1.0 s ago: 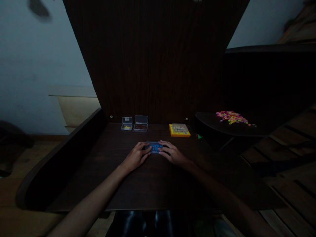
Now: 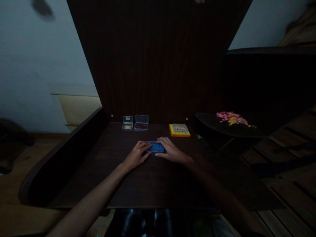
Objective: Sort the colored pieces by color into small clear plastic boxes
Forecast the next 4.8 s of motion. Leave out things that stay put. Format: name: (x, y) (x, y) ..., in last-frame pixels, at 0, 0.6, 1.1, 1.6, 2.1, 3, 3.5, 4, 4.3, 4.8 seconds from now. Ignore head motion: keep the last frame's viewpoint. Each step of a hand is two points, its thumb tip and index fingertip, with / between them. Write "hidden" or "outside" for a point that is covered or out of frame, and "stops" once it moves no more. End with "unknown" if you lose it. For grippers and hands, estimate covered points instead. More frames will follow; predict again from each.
clear plastic box of blue pieces: (156, 147) (174, 130) (180, 126) stops
clear plastic box of dark red pieces: (142, 124) (142, 124) (142, 124) (142, 124) (142, 124) (142, 126) (155, 140) (157, 144) stops
left hand: (150, 153)/(153, 146) (149, 153)/(151, 149) (149, 153)/(150, 149) (149, 153)/(150, 149) (149, 152)/(150, 147) (143, 137)/(143, 131) (152, 153)/(155, 147) (151, 152)/(149, 132) (151, 152)/(153, 140) (152, 150)/(154, 146)
right hand: (156, 156)/(154, 144) (174, 135)/(172, 128) (182, 130)/(178, 123) (182, 130)/(178, 120) (162, 155)/(158, 147) (160, 156)/(156, 149) (161, 152)/(165, 135) (162, 153)/(166, 133) (162, 153)/(162, 142) (162, 151)/(161, 149)

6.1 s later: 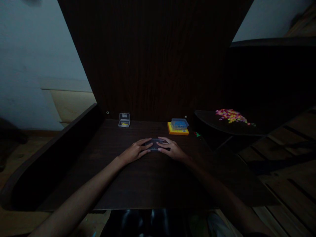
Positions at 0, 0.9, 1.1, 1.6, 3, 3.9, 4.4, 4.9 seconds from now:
clear plastic box of dark red pieces: (155, 145) (171, 125) (180, 119) stops
small clear plastic box of yellow pieces: (124, 122) (124, 122) (124, 122) (124, 122) (124, 122) (124, 122) (133, 127) (152, 140)
left hand: (149, 152)/(154, 145) (150, 152)/(149, 134) (150, 152)/(150, 138) (150, 152)/(151, 143) (150, 152)/(151, 145) (128, 132)/(125, 124) (135, 137)/(135, 131) (148, 149)/(152, 144)
right hand: (159, 150)/(155, 144) (173, 130)/(171, 122) (182, 124)/(180, 117) (184, 124)/(181, 118) (183, 125)/(180, 115) (172, 142)/(172, 124) (159, 153)/(157, 135) (154, 149)/(160, 127)

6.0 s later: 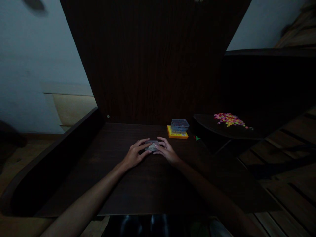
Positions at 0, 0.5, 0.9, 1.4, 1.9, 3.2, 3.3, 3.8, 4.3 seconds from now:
small clear plastic box of yellow pieces: (153, 147) (154, 147) (153, 148) (169, 131) (182, 119) stops
left hand: (150, 152)/(153, 144) (152, 154)/(155, 146) (152, 154)/(153, 142) (151, 153)/(150, 139) (151, 155)/(151, 149) (146, 156)/(146, 147) (145, 157)/(146, 147) (145, 160)/(147, 148) (147, 161)/(149, 149)
right hand: (155, 146)/(157, 138) (152, 150)/(154, 144) (154, 154)/(154, 141) (170, 135)/(168, 128) (183, 122)/(181, 117) (158, 157)/(155, 147) (157, 159)/(154, 148) (156, 160)/(153, 149) unknown

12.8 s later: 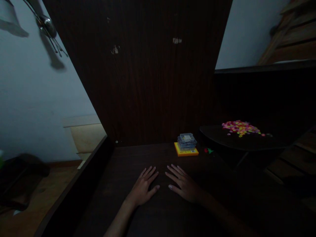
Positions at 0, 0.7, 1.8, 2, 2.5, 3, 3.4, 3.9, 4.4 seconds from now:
small clear plastic box of yellow pieces: (187, 138) (187, 138) (186, 138) (186, 137) (169, 165) (161, 176) (159, 177) (156, 176) (156, 175)
right hand: (170, 187)/(164, 173) (170, 187)/(165, 173) (188, 142)/(180, 134) (188, 141)/(180, 135) (173, 170)/(162, 155) (163, 182)/(154, 168) (163, 182)/(156, 172) stops

